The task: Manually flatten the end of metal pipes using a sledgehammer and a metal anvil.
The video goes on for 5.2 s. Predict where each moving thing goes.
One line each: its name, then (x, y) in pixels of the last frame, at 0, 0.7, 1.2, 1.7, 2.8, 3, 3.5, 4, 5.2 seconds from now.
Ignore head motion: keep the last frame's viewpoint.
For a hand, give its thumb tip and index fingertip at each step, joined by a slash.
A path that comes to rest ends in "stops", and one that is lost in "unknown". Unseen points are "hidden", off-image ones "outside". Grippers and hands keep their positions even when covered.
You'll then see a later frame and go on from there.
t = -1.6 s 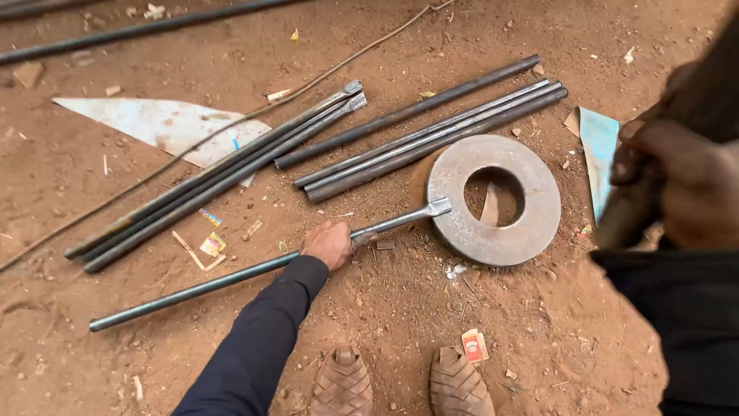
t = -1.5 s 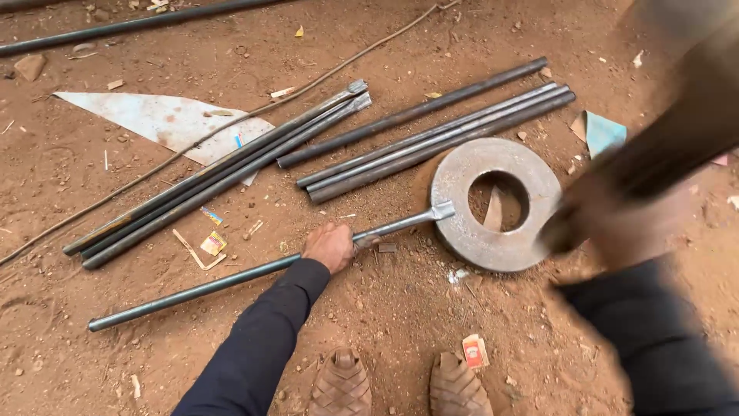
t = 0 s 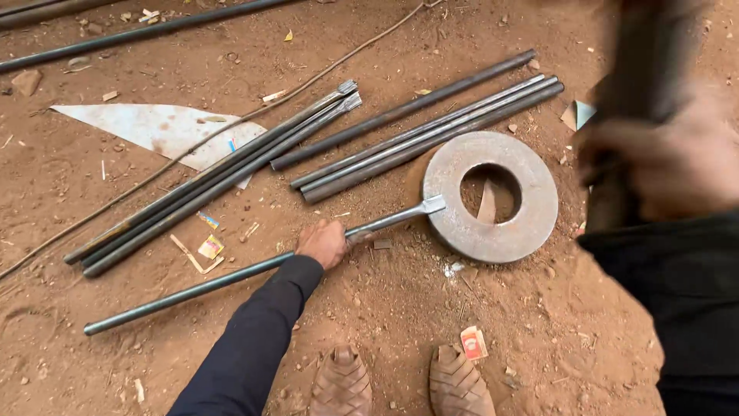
sledgehammer: (641, 75) (492, 138) (482, 193) (555, 158) (470, 208) (520, 157) (471, 215) (507, 169) (506, 224)
steel pipe with flattened end: (267, 266) (274, 259) (274, 255) (278, 250) (276, 259) (275, 263) (273, 268) (282, 259) (280, 260)
left hand: (352, 236)/(336, 241) (366, 230)/(339, 239) (365, 231)/(339, 241) (364, 233)/(337, 244) (356, 231)/(336, 237) (348, 232)/(336, 241) (367, 239)/(339, 248) (371, 237)/(336, 249) (360, 235)/(336, 245)
right hand: (590, 137)/(581, 152) (488, 198)/(495, 195) (481, 232)/(489, 238) (507, 214)/(514, 196) (473, 260)/(482, 254) (509, 229)/(514, 217) (476, 249)/(488, 253) (488, 221)/(496, 221) (501, 272)/(509, 266)

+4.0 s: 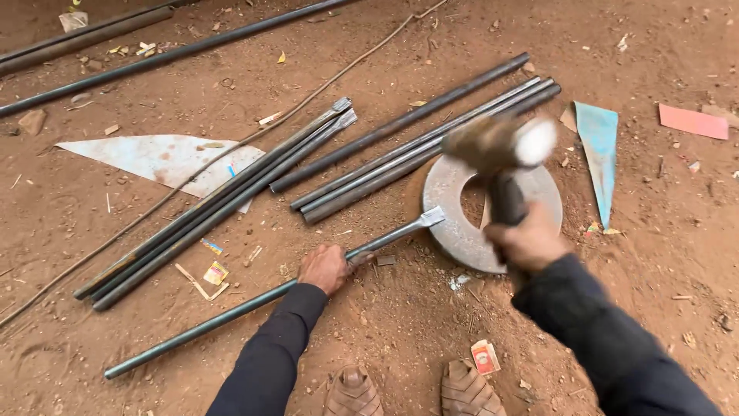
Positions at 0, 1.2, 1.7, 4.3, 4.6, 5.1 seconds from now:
sledgehammer: (503, 183) (507, 237) (506, 204) hidden (503, 272) (497, 276)
steel pipe with flattened end: (276, 292) (276, 290) (278, 285) (215, 206) stops
dark steel pipe: (426, 146) (426, 146) (426, 146) (426, 146) (426, 146) (411, 153)
left hand: (371, 256)/(338, 270) (361, 255)/(337, 265) (364, 256)/(339, 266) (312, 188)/(299, 179) (350, 198)/(333, 179) (350, 203)/(340, 185)
right hand: (487, 237)/(496, 235) (504, 288)/(513, 280) (495, 242)/(506, 223) unknown

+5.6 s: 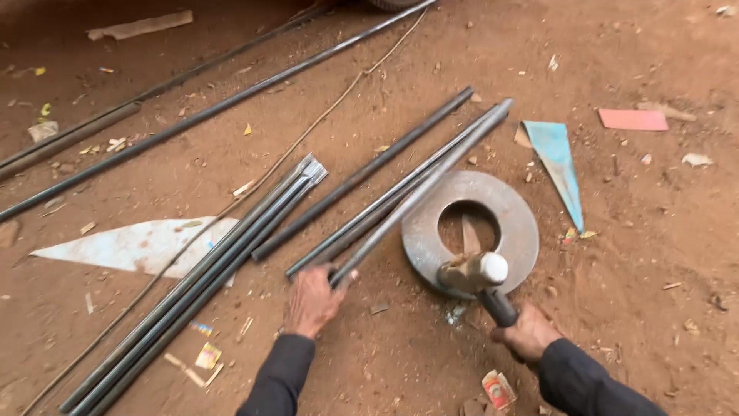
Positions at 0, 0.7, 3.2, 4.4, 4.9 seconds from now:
sledgehammer: (487, 292) (478, 286) (483, 276) (488, 279) (480, 273)
dark steel pipe: (418, 196) (347, 313) (341, 328) stops
left hand: (355, 275)/(330, 287) (272, 375)/(254, 368) unknown
right hand: (493, 335)/(508, 323) (487, 330)/(504, 320) (493, 323)/(506, 330) (495, 328)/(507, 334) (507, 343)/(493, 326)

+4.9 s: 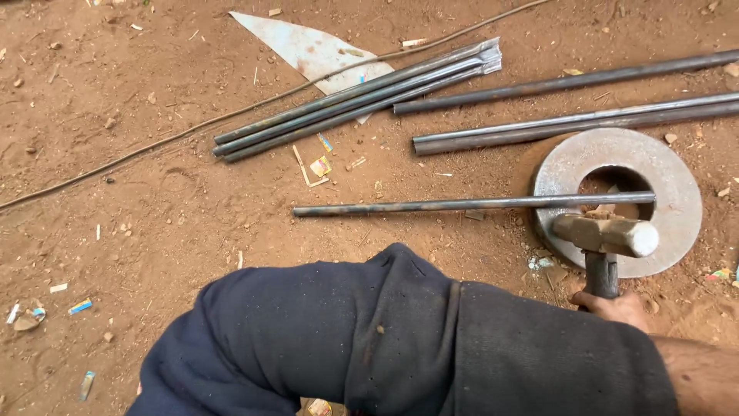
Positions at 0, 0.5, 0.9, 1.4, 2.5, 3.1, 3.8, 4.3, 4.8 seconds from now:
sledgehammer: (602, 254) (598, 255) (593, 263) (591, 265) (591, 266) (594, 267) (598, 268) (595, 267) (606, 249)
dark steel pipe: (473, 205) (473, 205) (473, 205) (452, 205) (387, 203) (388, 210) (387, 211) (380, 210) (367, 191)
right hand: (581, 325)/(576, 305) (567, 308)/(567, 305) (566, 301)/(577, 315) (570, 304)/(591, 309) (566, 302)/(585, 305) (567, 302)/(582, 309) (570, 303)/(589, 307) (570, 307)/(583, 313) (576, 303)/(591, 289)

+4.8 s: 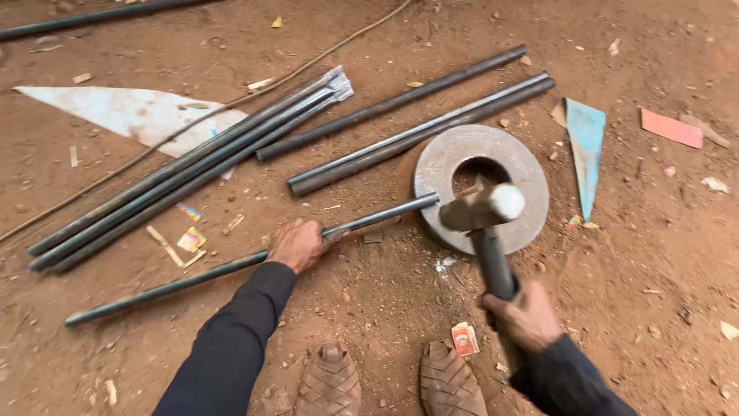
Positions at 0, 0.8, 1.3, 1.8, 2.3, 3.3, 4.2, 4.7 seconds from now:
sledgehammer: (487, 240) (498, 212) (633, 162) (490, 183) (498, 185) (464, 211) (456, 207) (676, 86)
left hand: (344, 233)/(316, 245) (330, 227)/(316, 234) (326, 236)/(319, 241) (323, 232)/(319, 236) (329, 234)/(324, 238) (331, 239)/(324, 237) (331, 235)/(319, 237) (319, 241)/(313, 247)
right hand: (481, 298)/(489, 279) (486, 266)/(493, 247) (526, 200)/(553, 195) (483, 246)/(489, 236) (483, 234)/(492, 221) (474, 258)/(482, 247) (464, 254)/(472, 244) (613, 152)/(614, 147)

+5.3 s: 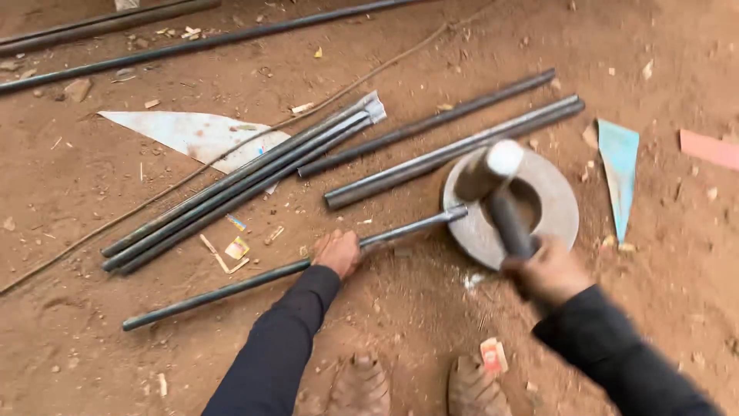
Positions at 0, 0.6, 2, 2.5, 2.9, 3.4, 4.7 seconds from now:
sledgehammer: (499, 202) (510, 220) (662, 72) (477, 199) (697, 97) (482, 213) hidden
left hand: (358, 245)/(350, 244) (359, 241)/(354, 245) (364, 247)/(348, 252) (352, 239)/(350, 239) (372, 243)/(346, 251) (366, 248)/(349, 255) (368, 240)/(348, 251)
right hand: (504, 263)/(512, 255) (513, 247)/(523, 224) (606, 171)/(613, 173) (483, 277)/(490, 257) (618, 186)/(628, 190) (480, 250)/(486, 252) unknown

